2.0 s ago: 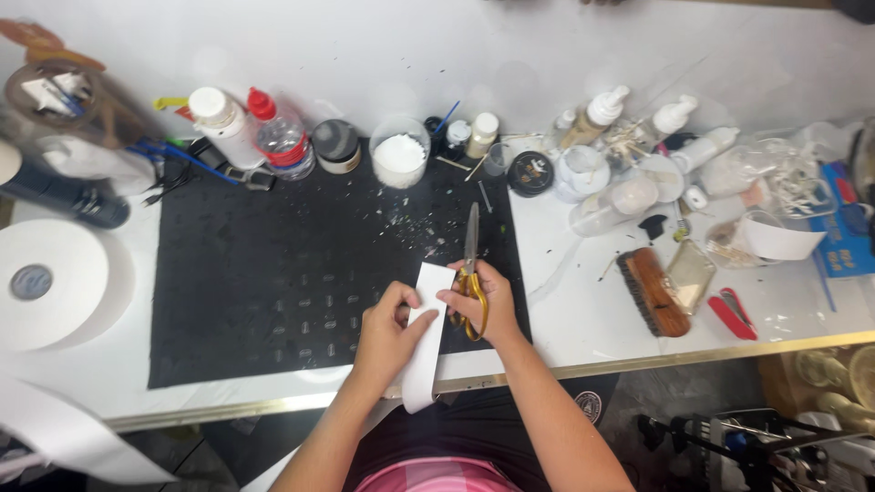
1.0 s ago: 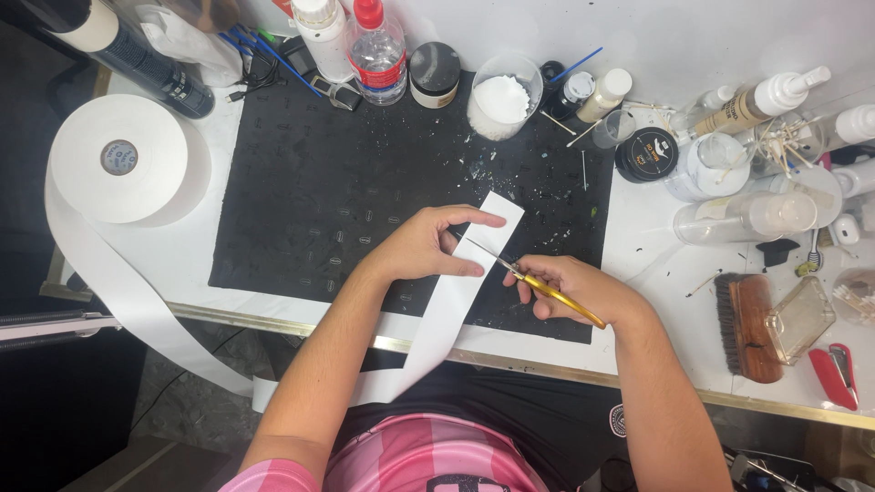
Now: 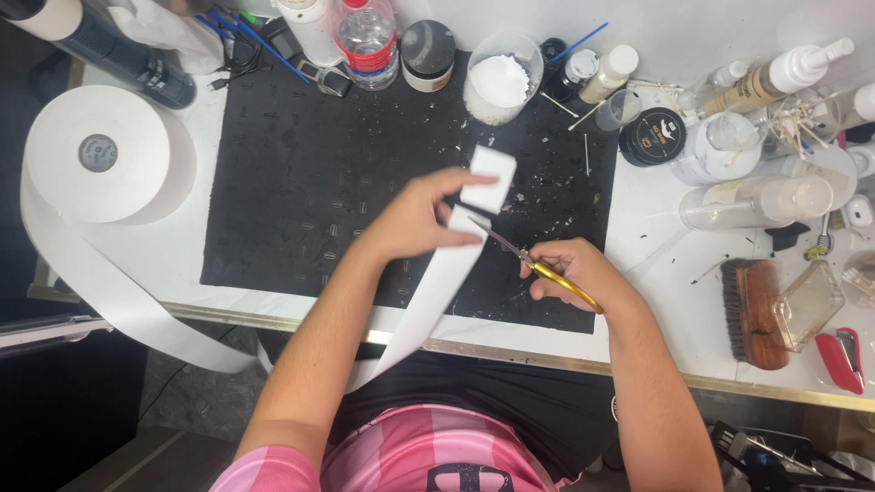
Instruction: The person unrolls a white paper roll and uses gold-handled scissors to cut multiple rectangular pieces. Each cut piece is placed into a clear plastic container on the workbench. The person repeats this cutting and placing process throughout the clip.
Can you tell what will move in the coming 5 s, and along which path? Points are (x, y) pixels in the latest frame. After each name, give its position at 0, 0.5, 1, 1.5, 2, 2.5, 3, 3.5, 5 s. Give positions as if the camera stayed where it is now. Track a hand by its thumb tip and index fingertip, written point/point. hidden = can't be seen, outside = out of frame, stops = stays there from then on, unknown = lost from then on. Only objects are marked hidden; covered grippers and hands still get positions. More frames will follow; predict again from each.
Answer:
gold-handled scissors: (535, 264) (566, 263) (557, 254) (567, 227) (561, 272) (541, 263) (541, 262) (553, 270) (568, 241)
long white paper strip from roll: (440, 284) (460, 257) (484, 272) (486, 292) (452, 280) (453, 287) (453, 291) (461, 241) (475, 277)
small white paper piece: (488, 179) (500, 63) (496, 85) hidden hidden hidden hidden hidden hidden
left hand: (476, 243)/(496, 179) (486, 146)/(504, 85) (505, 208)/(490, 165) (502, 253)/(481, 232) (473, 254)/(491, 208) (482, 264)/(504, 215) (481, 265)/(504, 216) (484, 175)/(498, 106) (475, 238)/(487, 217)
right hand: (528, 286)/(526, 278) (589, 289)/(544, 276) (560, 281)/(536, 259) (521, 242)/(539, 219) (560, 295)/(545, 280) (541, 266)/(527, 273) (537, 281)/(535, 277) (548, 279)/(543, 284) (566, 239)/(549, 241)

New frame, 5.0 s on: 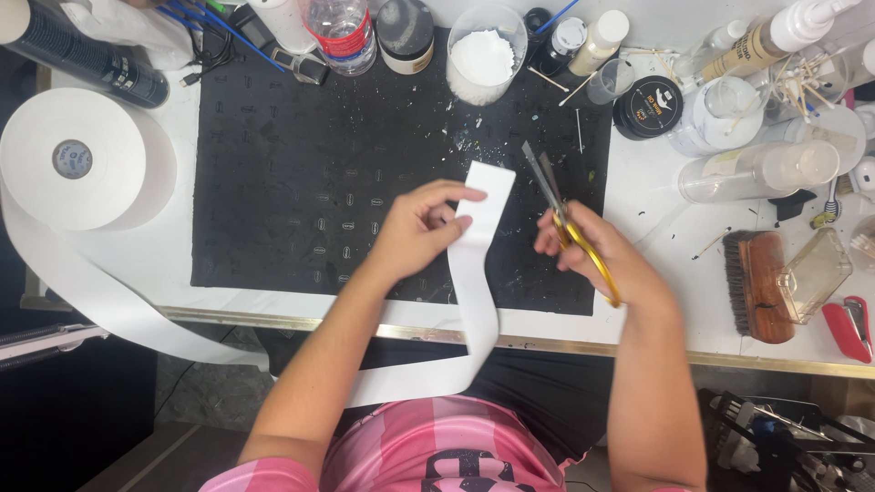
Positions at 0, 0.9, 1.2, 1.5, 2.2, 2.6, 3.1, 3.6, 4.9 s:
gold-handled scissors: (566, 224) (544, 244) (541, 241) (541, 243) (564, 251) (597, 228) (557, 216) (566, 260) (537, 260)
long white paper strip from roll: (470, 267) (467, 283) (461, 283) (455, 282) (505, 255) (506, 263) (503, 292) (460, 277) (457, 294)
small white paper piece: hidden hidden hidden (504, 190) (491, 60) (480, 60) hidden hidden hidden
left hand: (469, 226)/(481, 204) (479, 246)/(499, 199) (478, 246)/(500, 198) (477, 245)/(499, 197) (477, 135)/(489, 83) (500, 198)/(495, 153) (501, 248)/(473, 246) (470, 236)/(476, 194) (490, 268)/(496, 198)
right hand: (564, 222)/(547, 224) (544, 272)/(534, 259) (538, 277)/(541, 259) (537, 280)/(545, 261) (567, 282)/(556, 270) (578, 255)/(569, 231) (521, 233)/(536, 211) (570, 278)/(550, 265) (537, 303)/(536, 278)

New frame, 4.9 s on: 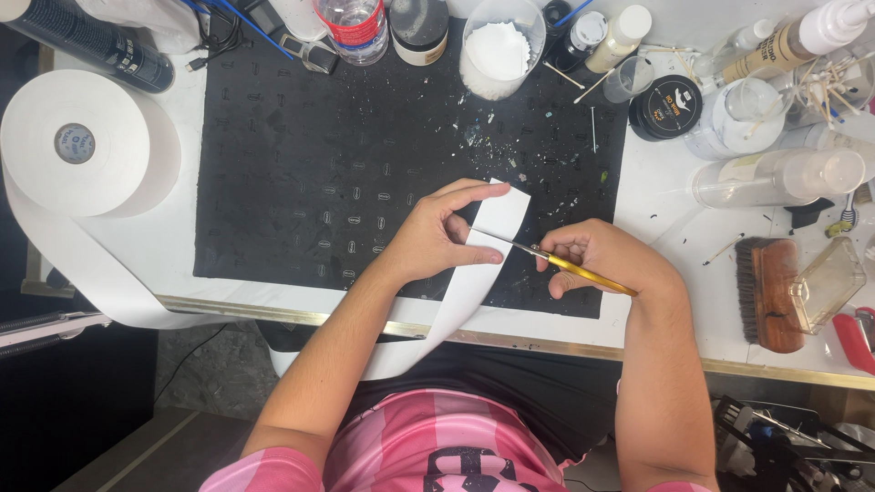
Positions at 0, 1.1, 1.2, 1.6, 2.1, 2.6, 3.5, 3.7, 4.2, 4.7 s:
gold-handled scissors: (547, 257) (579, 250) (582, 251) (570, 243) (566, 215) (576, 238) (547, 259) (547, 259) (547, 258) (563, 259)
long white paper strip from roll: (465, 290) (463, 256) (471, 263) (489, 282) (491, 286) (463, 272) (460, 289) (460, 288) (461, 288) (458, 227)
small white paper piece: (502, 210) (500, 45) (502, 41) (493, 48) hidden hidden hidden hidden hidden hidden
small white paper piece: hidden hidden hidden hidden hidden hidden hidden hidden (510, 203) (505, 49)
left hand: (500, 264)/(508, 193) (474, 109)/(496, 48) (477, 106)/(514, 39) (509, 216)/(500, 135) (512, 233)/(488, 201) (484, 228)/(489, 194) (493, 257)/(505, 201) (493, 256)/(504, 200) (493, 257)/(509, 196) (498, 116)/(502, 35)
right hand: (545, 301)/(545, 275) (576, 285)/(561, 264) (590, 284)/(564, 263) (551, 264)/(550, 247) (526, 234)/(538, 208) (564, 265)/(552, 236) (547, 291)/(538, 273) (543, 298)/(541, 274) (548, 285)/(549, 276) (561, 271)/(554, 272)

